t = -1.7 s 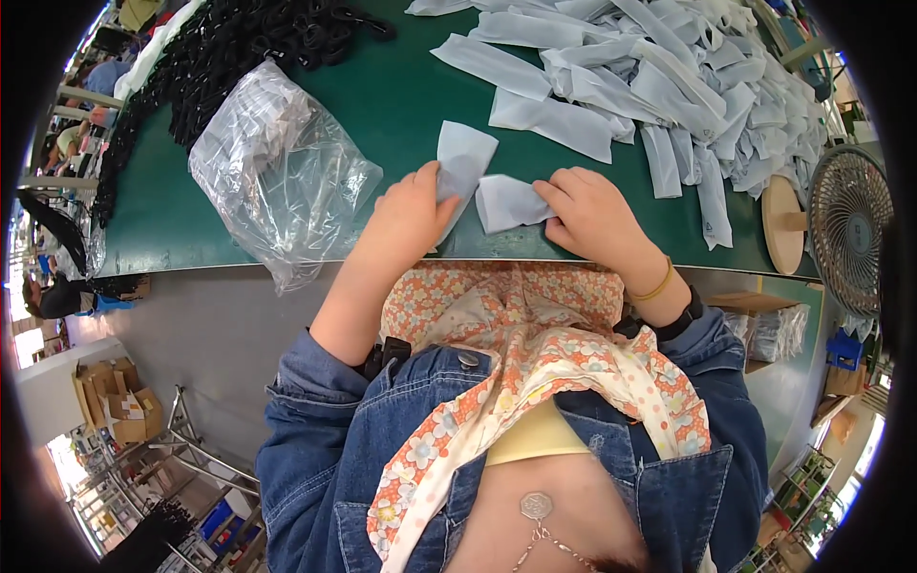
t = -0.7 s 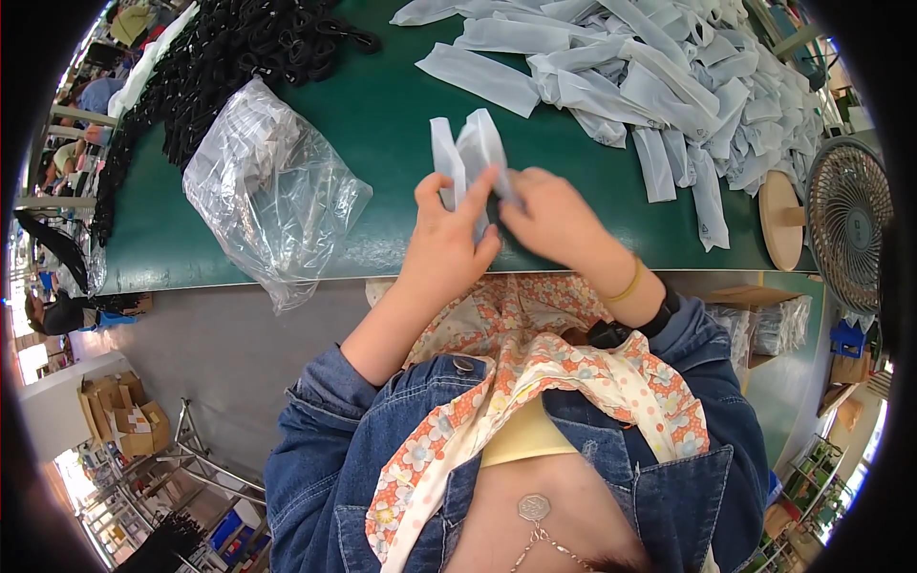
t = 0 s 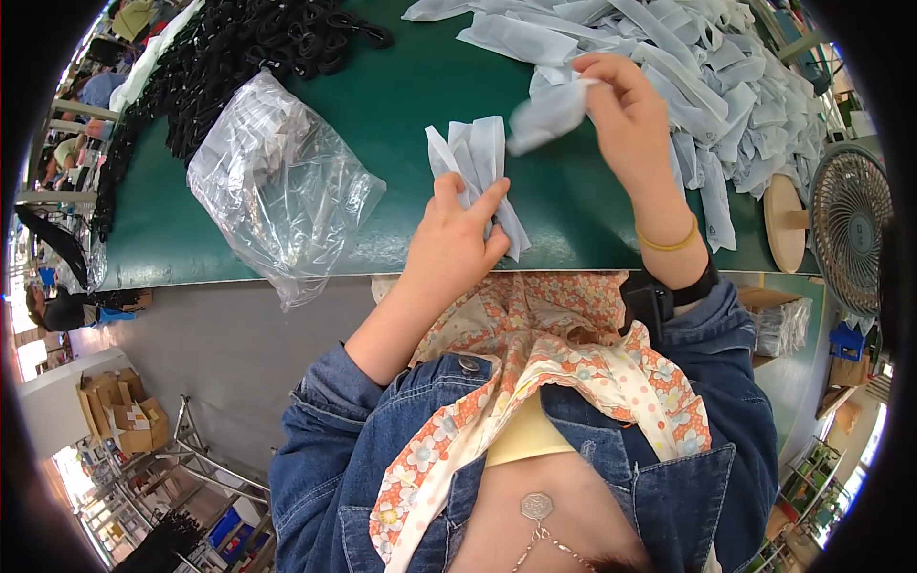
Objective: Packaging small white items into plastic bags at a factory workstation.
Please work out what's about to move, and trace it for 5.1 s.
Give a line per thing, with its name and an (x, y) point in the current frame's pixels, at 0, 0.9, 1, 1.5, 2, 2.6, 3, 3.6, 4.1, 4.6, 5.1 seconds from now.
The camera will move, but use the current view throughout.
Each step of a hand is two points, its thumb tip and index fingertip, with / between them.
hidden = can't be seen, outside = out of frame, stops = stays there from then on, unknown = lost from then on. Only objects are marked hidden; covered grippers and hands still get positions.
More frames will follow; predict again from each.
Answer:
clear plastic bag: (279, 189) (279, 189) (279, 189) (279, 189) (279, 189) (279, 189) (279, 189) (271, 173) (295, 155) (292, 182) (276, 184)
bundle of white sleeved items: (476, 178) (474, 177) (474, 178) (469, 172) (466, 171) (469, 181) (425, 171) (329, 294) (266, 165) (259, 212) (259, 212)
left hand: (495, 232)/(501, 186) (497, 234)/(506, 187) (498, 234)/(507, 188) (509, 242)/(512, 192) (508, 244)/(510, 195) (438, 246)/(438, 214) (432, 253)/(438, 233) (286, 234)/(267, 208) (339, 226)/(321, 204) (319, 288)/(317, 303) (311, 336)/(311, 339)
right hand: (572, 95)/(571, 85) (558, 202)/(573, 168) (553, 193)/(570, 166) (556, 48)/(568, 42) (552, 134)/(564, 124) (504, 189)/(513, 138) (481, 216)/(462, 128) (418, 281)/(348, 230) (309, 187)/(310, 131) (297, 231)/(289, 169) (397, 198)/(401, 189)

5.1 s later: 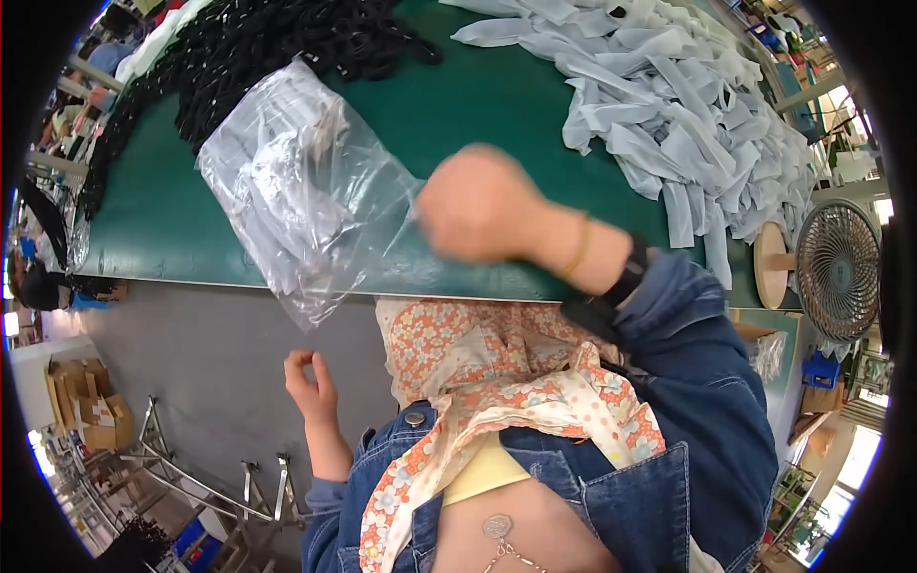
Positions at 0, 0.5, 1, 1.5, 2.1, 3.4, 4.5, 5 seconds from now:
bundle of white sleeved items: hidden (534, 179) (533, 175) (519, 200) (490, 200) (480, 198) (467, 195) (512, 228)
left hand: (312, 352)/(312, 356) (423, 301)/(430, 292) (496, 181)/(487, 160) (518, 232)/(490, 201) (511, 250)/(505, 229) (490, 250)/(502, 210) (470, 276)/(472, 250) (502, 274)/(509, 188)
right hand: (434, 222)/(440, 213) (545, 171)/(558, 134) (574, 230)/(581, 206) (531, 242)/(530, 205) (572, 224)/(565, 207) (562, 187)/(555, 163) (493, 256)/(498, 175) (539, 262)/(502, 199)

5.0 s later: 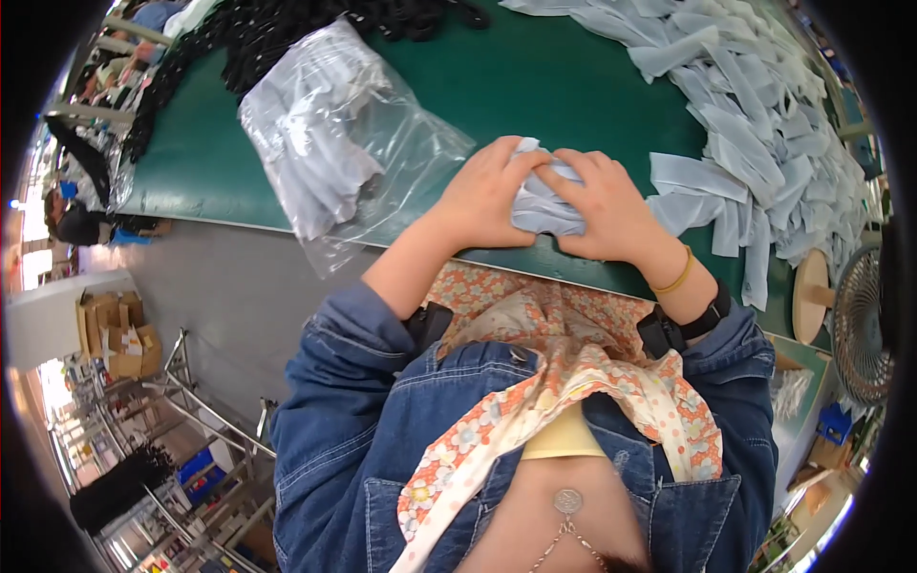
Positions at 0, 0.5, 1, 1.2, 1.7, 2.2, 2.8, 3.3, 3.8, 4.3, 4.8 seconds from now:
clear plastic bag: (344, 140) (344, 140) (336, 135) (329, 134) (336, 124) (348, 130) (372, 128) (380, 124) stops
bundle of white sleeved items: (547, 198) (612, 86) (405, 267) (401, 141) (396, 122) (420, 130) hidden hidden hidden hidden hidden
bundle of white sleeved items: hidden hidden hidden hidden hidden hidden hidden (603, 175) (596, 196) (542, 142) (561, 154)
left hand: (533, 243)/(547, 158) (345, 231)/(330, 203) (336, 207)/(336, 201) (327, 207)/(327, 203) (385, 157)/(373, 143) (450, 168)/(416, 134) (479, 217)/(487, 195) (602, 192)/(588, 147) (573, 176)/(620, 172) (529, 173)/(524, 138) (532, 151)/(523, 130)
right hand: (572, 236)/(539, 168) (579, 161)/(589, 100) (470, 277)/(411, 228) (434, 198)/(419, 123) (396, 158)/(412, 123) (473, 111)/(483, 96) (655, 166)/(667, 148) (631, 247)/(642, 213) (669, 249)/(666, 224) (622, 224)/(626, 226) (576, 190)/(583, 194)

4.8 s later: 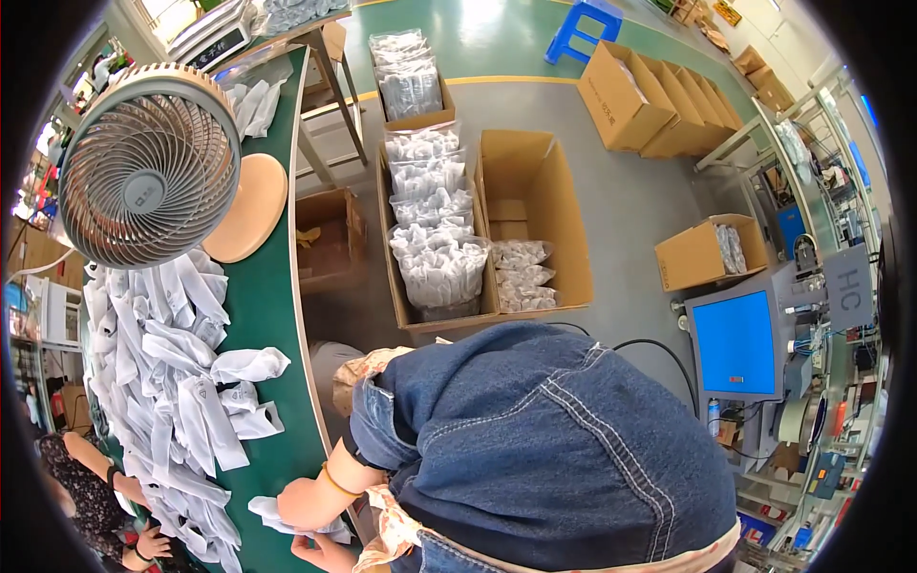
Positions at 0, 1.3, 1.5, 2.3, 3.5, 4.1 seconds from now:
left hand: (304, 524)/(295, 527) (331, 522)/(314, 534) (336, 528)/(319, 539) (333, 523)/(319, 537) (330, 524)/(297, 517) (332, 522)/(299, 514)
right hand: (308, 525)/(308, 515) (326, 512)/(320, 519) (275, 438)/(262, 442) (281, 461)/(268, 476) (277, 452)/(259, 460) (204, 406)/(191, 409)

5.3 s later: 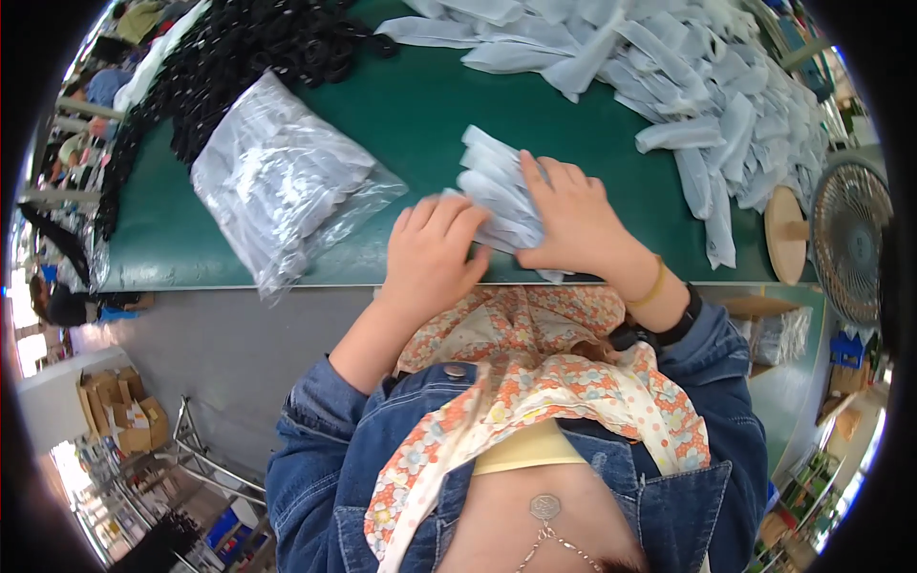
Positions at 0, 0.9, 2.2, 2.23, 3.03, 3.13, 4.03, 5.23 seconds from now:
bundle of white sleeved items: (504, 198) (441, 223) (313, 200) (313, 200) hidden hidden hidden hidden
bundle of white sleeved items: hidden hidden hidden hidden (496, 199) (470, 195) (460, 206) (450, 198)
left hand: (492, 257)/(488, 195) (289, 265)/(269, 239) (298, 358)/(284, 343) (299, 356)/(287, 341) (440, 206)/(453, 181) (426, 210)/(440, 189) (461, 228)/(428, 194) (458, 239)/(471, 204)
right hand: (524, 250)/(523, 157) (497, 269)/(433, 206) outside (444, 10)/outside (557, 216)/(543, 188) (579, 205)/(565, 177) (475, 216)/(480, 158) (544, 191)/(540, 160)

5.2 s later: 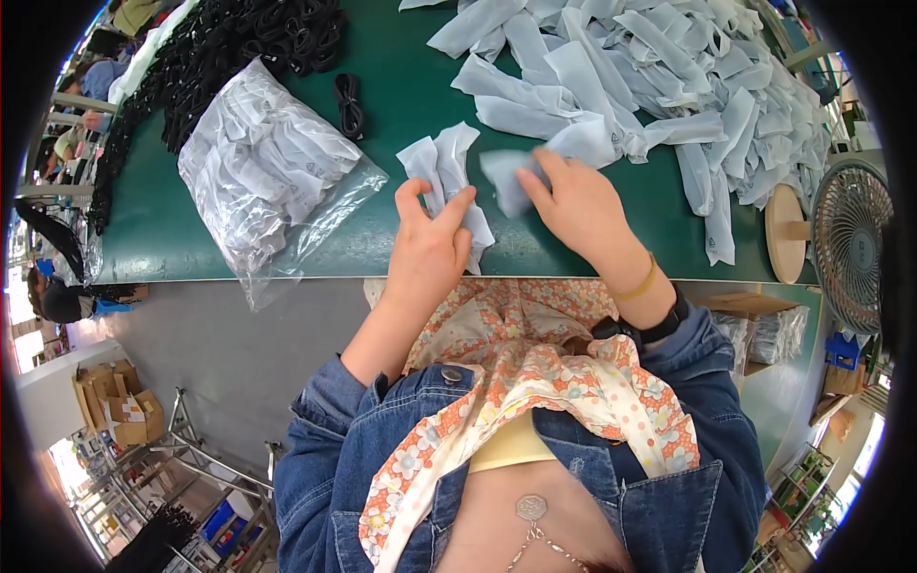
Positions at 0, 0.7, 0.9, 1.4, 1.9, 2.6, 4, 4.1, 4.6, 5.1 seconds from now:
clear plastic bag: (272, 178) (272, 178) (272, 178) (272, 178) (272, 178) (272, 178) (272, 178) (272, 178) (266, 157) (265, 151)
bundle of white sleeved items: (447, 186) (459, 176) (454, 178) (447, 184) (460, 181) (462, 178) (484, 213) (484, 204) (343, 282) (301, 139)
left hand: (455, 229)/(468, 193) (457, 232)/(469, 191) (458, 227)/(476, 185) (456, 229)/(476, 193) (466, 228)/(485, 189) (473, 225)/(492, 189) (465, 238)/(476, 169) (477, 235)/(480, 166) (278, 231)/(267, 196) (288, 211)/(280, 182)
right hand: (544, 181)/(540, 149) (489, 191)/(509, 162) (486, 200)/(481, 171) (542, 201)/(529, 166) (497, 174)/(490, 138) (552, 156)/(552, 125) (524, 248)/(473, 176) (519, 240)/(473, 175) (417, 285)/(346, 247) (282, 144)/(270, 113)

